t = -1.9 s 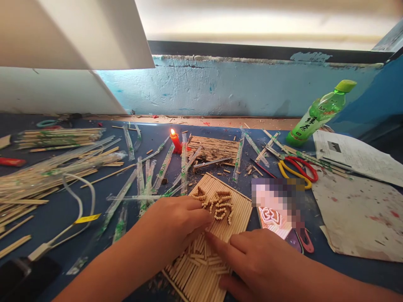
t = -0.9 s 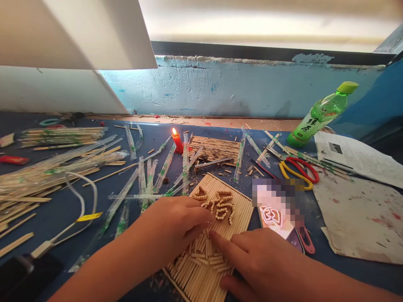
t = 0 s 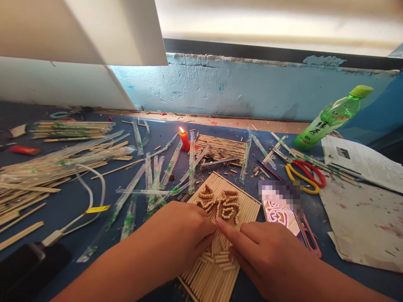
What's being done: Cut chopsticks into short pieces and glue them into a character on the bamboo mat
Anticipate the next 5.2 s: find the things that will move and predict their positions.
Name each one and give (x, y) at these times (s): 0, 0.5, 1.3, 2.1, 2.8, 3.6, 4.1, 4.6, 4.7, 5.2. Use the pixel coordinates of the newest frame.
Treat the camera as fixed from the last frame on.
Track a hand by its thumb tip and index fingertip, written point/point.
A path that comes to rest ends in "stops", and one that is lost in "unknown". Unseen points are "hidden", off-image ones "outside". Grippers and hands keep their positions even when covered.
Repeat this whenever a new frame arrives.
left hand: (211, 231)/(207, 245) (208, 228)/(201, 239) (206, 233)/(204, 248) (207, 236)/(203, 249) (207, 233)/(205, 245) (206, 223)/(212, 230) (207, 223)/(210, 231) (208, 224)/(214, 232) stops
right hand: (240, 249)/(218, 224) (238, 255)/(218, 232) (242, 265)/(226, 256) (235, 274)/(218, 250) (234, 273)/(218, 253) (237, 276)/(219, 253) stops

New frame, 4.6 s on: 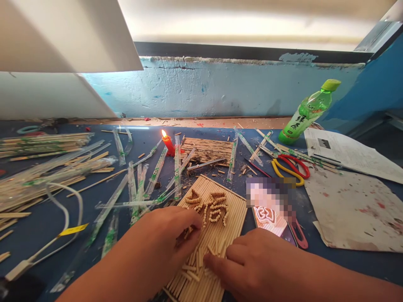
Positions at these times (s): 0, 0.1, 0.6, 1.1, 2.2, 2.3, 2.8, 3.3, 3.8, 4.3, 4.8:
left hand: (194, 231)/(200, 239) (195, 230)/(202, 239) (194, 230)/(201, 238) (200, 231)/(208, 235) (215, 226)/(221, 232) (216, 226)/(222, 232) (216, 227)/(225, 233) (218, 228)/(225, 233) (218, 228)/(224, 232) (220, 229)/(227, 230) (218, 227)/(224, 232)
right hand: (229, 279)/(210, 261) (229, 279)/(210, 261) (229, 278)/(210, 261) (232, 275)/(224, 273) (238, 267)/(232, 268) (239, 263)/(228, 262) (233, 271)/(230, 269) (237, 266)/(231, 265) (245, 250)/(230, 242) (243, 253)/(229, 244) (238, 257)/(225, 239)

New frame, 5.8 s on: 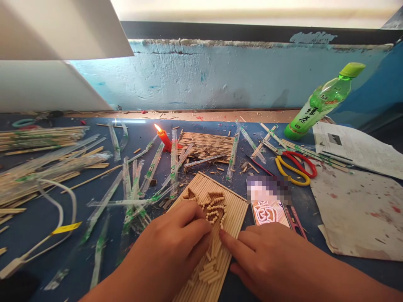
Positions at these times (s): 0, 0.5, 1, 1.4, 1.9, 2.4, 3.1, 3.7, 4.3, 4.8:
translucent hot glue stick: (182, 160) (182, 160) (182, 160) (182, 160) (182, 160) (182, 160) (180, 165) (187, 148) (182, 112) (183, 111)
short chopstick piece: hidden hidden (202, 214) (196, 203) (148, 176) (171, 170) hidden hidden hidden hidden
clear plastic chopstick wrapper: (174, 164) (174, 164) (174, 164) (174, 164) (174, 164) (174, 164) (174, 164) (174, 164) (165, 162) (146, 172)
left hand: (205, 231)/(207, 245) (195, 234)/(196, 250) (193, 221)/(201, 220) (189, 214)/(192, 204) (144, 175)/(147, 171) (159, 179)/(177, 175) (158, 185)/(172, 186) (155, 190)/(170, 179) (153, 201)/(162, 209) (123, 210)/(126, 217)
right hand: (238, 264)/(220, 238) (239, 258)/(220, 237) (284, 167)/(275, 161) (285, 164)/(277, 160) (261, 169)/(251, 166) (184, 154)/(183, 159) (185, 152)/(182, 156) (194, 127)/(192, 131) (161, 111)/(162, 117) (161, 107)/(165, 115)

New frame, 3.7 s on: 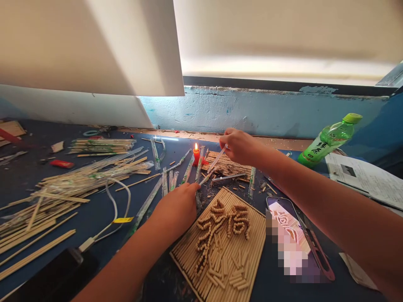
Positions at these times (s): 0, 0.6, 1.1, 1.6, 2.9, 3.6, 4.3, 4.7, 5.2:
translucent hot glue stick: (213, 164) (217, 137) (217, 137) (217, 137) (217, 142) stops
clear plastic chopstick wrapper: (199, 170) (200, 174) (183, 181) hidden hidden hidden hidden hidden hidden
left hand: (191, 197)/(200, 190) (192, 205)/(197, 213) (167, 210)/(168, 216) unknown
right hand: (225, 149)/(223, 152) (208, 138)/(206, 141) (209, 135)/(207, 139) (209, 135)/(208, 141) (216, 141)/(211, 143) stops

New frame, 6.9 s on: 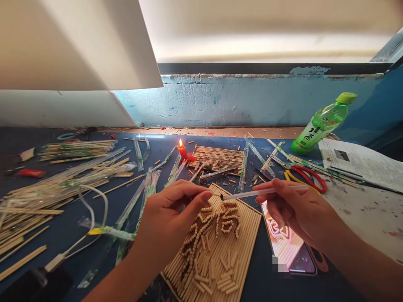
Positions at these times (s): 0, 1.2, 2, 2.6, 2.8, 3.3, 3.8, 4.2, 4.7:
translucent hot glue stick: (263, 192) (283, 170) (283, 171) stops
short chopstick piece: (209, 200) (237, 236) stops
left hand: (210, 194)/(210, 198) (227, 243)/(241, 246) (237, 241)/(244, 244) (238, 243)/(244, 243) (240, 247)/(244, 245) (236, 245)/(241, 242) (233, 246)/(237, 246) (234, 241)/(238, 244) (232, 239)/(238, 244)
right hand: (272, 181)/(256, 189) (292, 160)/(279, 166) (293, 161)/(279, 166) (294, 161)/(280, 168) (293, 161)/(281, 168) (294, 162)/(279, 168) stops

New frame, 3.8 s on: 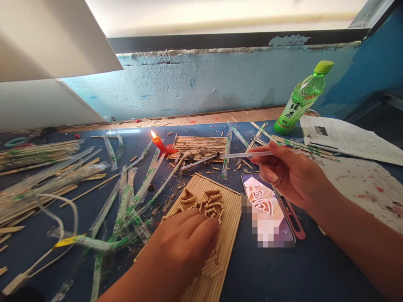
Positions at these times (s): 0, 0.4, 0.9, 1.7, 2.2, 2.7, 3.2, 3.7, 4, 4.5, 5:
translucent hot glue stick: (260, 154) (260, 154) (259, 155) (258, 154) (257, 156) (258, 157) (257, 157) (257, 158) (256, 158) (256, 158) (254, 162)
short chopstick piece: hidden hidden hidden hidden hidden hidden (204, 237) (209, 237) (206, 245) (198, 258) (208, 229)
left hand: (213, 234)/(218, 233) (214, 229)/(220, 231) (213, 227)/(219, 231) (209, 248)/(208, 254) (209, 254)/(207, 266) (209, 250)/(208, 264) (191, 242)/(196, 251) (201, 245)/(210, 252) (199, 250)/(209, 260) (195, 262)/(204, 274) (194, 221)/(202, 223)
right hand: (269, 142)/(255, 151) (269, 142)/(255, 151) (269, 143)/(254, 151) (267, 144)/(253, 152) (265, 145)/(252, 152) (265, 145)/(251, 152) (264, 146)/(251, 153) (264, 147)/(250, 154) (262, 148)/(249, 155) (263, 147)/(250, 155) (261, 151)/(246, 160)

